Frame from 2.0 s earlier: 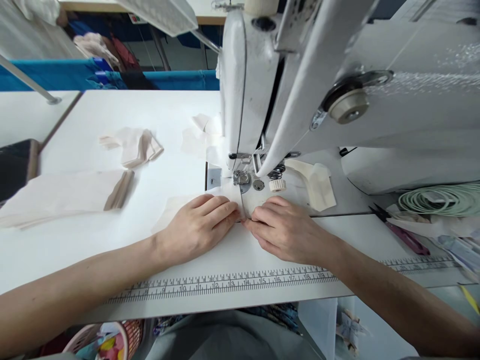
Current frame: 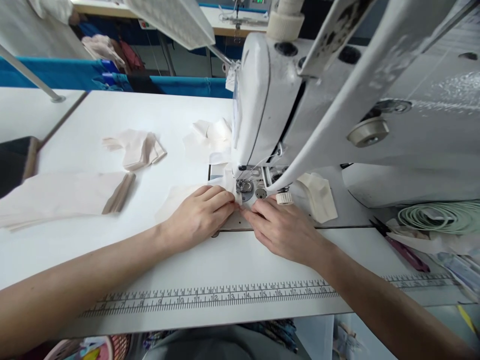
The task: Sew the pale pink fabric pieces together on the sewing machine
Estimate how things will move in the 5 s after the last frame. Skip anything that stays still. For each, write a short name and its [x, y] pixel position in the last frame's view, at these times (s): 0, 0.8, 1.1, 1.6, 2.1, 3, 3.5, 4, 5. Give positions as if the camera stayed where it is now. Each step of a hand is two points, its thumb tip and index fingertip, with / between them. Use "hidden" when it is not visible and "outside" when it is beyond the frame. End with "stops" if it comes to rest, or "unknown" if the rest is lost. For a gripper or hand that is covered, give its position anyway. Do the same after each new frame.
pale pink layered fabric panel: [207, 185] [208, 186] [207, 186] [201, 192] [203, 192] [199, 180] [195, 179] [207, 174] [203, 176]
left hand: [233, 210]/[239, 207] [233, 210]/[239, 208] [235, 211]/[238, 209] [235, 225]/[239, 217] [234, 226]/[239, 217] [230, 209]/[238, 198] [228, 209]/[237, 198] [221, 170]/[227, 156] [129, 158]/[133, 160]
right hand: [255, 218]/[243, 212] [258, 219]/[245, 211] [257, 220]/[244, 212] [256, 219]/[242, 213] [257, 219]/[242, 212] [256, 202]/[248, 197] [258, 187]/[269, 201] [263, 203]/[260, 208] [259, 217]/[251, 216]

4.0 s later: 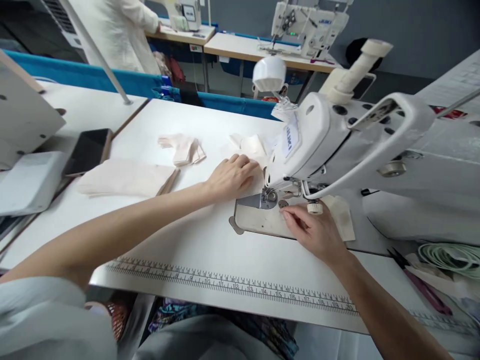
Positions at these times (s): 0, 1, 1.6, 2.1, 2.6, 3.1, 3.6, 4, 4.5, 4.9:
small sheer pink fabric piece: hidden [184, 151] [184, 149] [233, 214] [246, 231] [253, 221] stops
large sheer pink fabric piece: hidden hidden hidden hidden hidden hidden [147, 181] [194, 240] [195, 260] [197, 257]
left hand: [251, 179]/[256, 168] [179, 156]/[179, 158] [178, 154]/[178, 157] [231, 216]/[233, 218] [232, 260]/[241, 233] [208, 227]/[215, 216] [143, 186]/[142, 190] [191, 269]/[202, 247] [200, 302]/[209, 280] [204, 307]/[211, 279]
right hand: [287, 213]/[282, 217] [283, 224]/[274, 222] [285, 225]/[275, 223] [284, 229]/[274, 229] [253, 242]/[246, 222] [262, 237]/[263, 217] [271, 235]/[263, 220] [277, 231]/[266, 224] [260, 287]/[245, 290] [255, 303]/[239, 306]

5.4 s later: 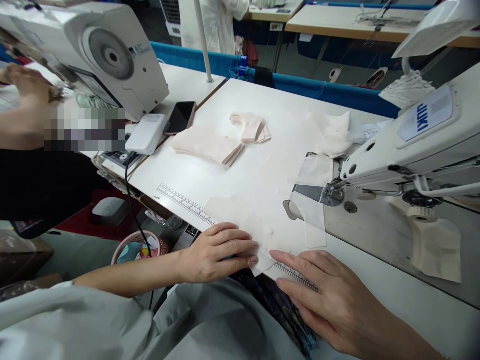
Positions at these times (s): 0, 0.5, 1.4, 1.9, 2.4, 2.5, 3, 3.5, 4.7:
large sheer pink fabric piece: [253, 226] [241, 219] [215, 214] [218, 215] [237, 225] [239, 225] [240, 223] [250, 229] [282, 209]
left hand: [247, 264]/[256, 259] [257, 271]/[258, 259] [211, 239]/[217, 220] [211, 243]/[218, 222] [230, 248]/[235, 218] [231, 247]/[237, 217] [231, 253]/[237, 223] [236, 275]/[257, 264] [316, 200]/[308, 204]
right hand: [301, 289]/[279, 286] [296, 282]/[275, 281] [230, 218]/[210, 204] [236, 216]/[220, 207] [254, 212]/[227, 198] [253, 212]/[227, 197] [260, 204]/[237, 192] [314, 246]/[293, 238] [324, 246]/[304, 240]

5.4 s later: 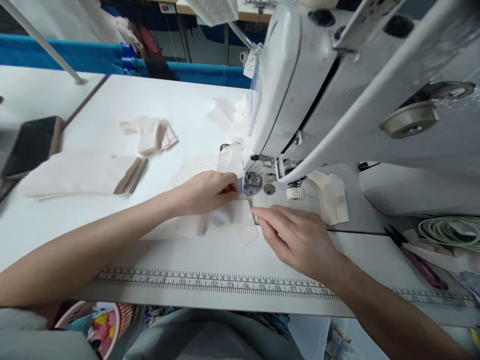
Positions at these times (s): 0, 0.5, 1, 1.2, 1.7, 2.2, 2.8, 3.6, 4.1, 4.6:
large sheer pink fabric piece: [211, 219] [211, 220] [211, 220] [211, 220] [212, 221] [206, 210] [221, 214] [211, 205] stops
left hand: [236, 192]/[231, 198] [235, 193]/[232, 198] [236, 193]/[232, 197] [234, 193]/[233, 197] [234, 196]/[231, 195] [190, 189]/[190, 179] [216, 233]/[220, 207] [221, 236]/[228, 227] [225, 233]/[229, 231] [231, 233]/[233, 233]
right hand: [262, 224]/[248, 219] [251, 219]/[245, 207] [254, 211]/[244, 199] [253, 212]/[242, 199] [253, 212]/[242, 199] [247, 214]/[242, 199] [253, 212]/[244, 197] [260, 213]/[245, 197] [261, 215]/[244, 201] [261, 215]/[244, 201]

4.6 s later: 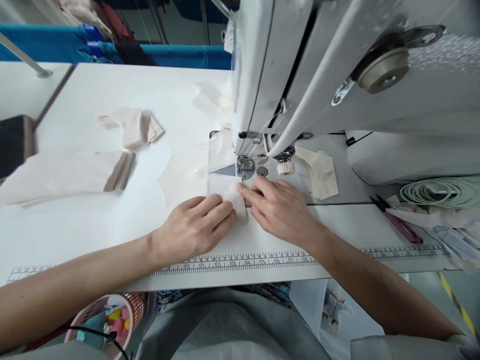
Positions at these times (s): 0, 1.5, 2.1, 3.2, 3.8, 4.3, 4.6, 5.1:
small sheer curved fabric piece: hidden [330, 168] [319, 162] [249, 238] [227, 196] [229, 193] stops
left hand: [228, 215]/[231, 216] [238, 221]/[260, 206] [293, 167]/[310, 158] [263, 248]/[247, 239] [232, 182]/[226, 189] [228, 174]/[228, 178] stops
right hand: [256, 197]/[239, 186] [336, 160]/[324, 154] [326, 159]/[316, 151] [262, 250]/[259, 224] [232, 223]/[224, 219] [238, 219]/[231, 220] [238, 219]/[232, 222] [239, 216]/[234, 223]

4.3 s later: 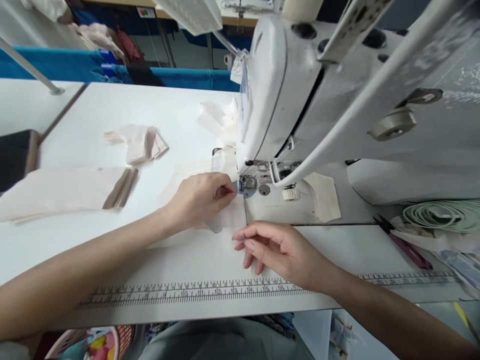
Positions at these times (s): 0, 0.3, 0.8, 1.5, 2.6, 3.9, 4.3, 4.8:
large sheer pink fabric piece: [197, 226] [197, 226] [197, 226] [197, 226] [197, 226] [181, 200] [184, 195] [183, 192]
small sheer curved fabric piece: [231, 212] [232, 213] [233, 214] [233, 219] [231, 217] [236, 205] [239, 201] [239, 200]
left hand: [230, 192]/[230, 196] [230, 192]/[230, 195] [231, 194]/[230, 196] [233, 195]/[231, 197] [230, 201]/[233, 196] [236, 217]/[238, 202] stops
right hand: [241, 244]/[233, 243] [241, 243]/[234, 245] [242, 239]/[235, 246] [252, 227]/[244, 231] [243, 224]/[242, 206] [244, 216]/[241, 198] [245, 213]/[242, 197] [245, 211]/[242, 197]

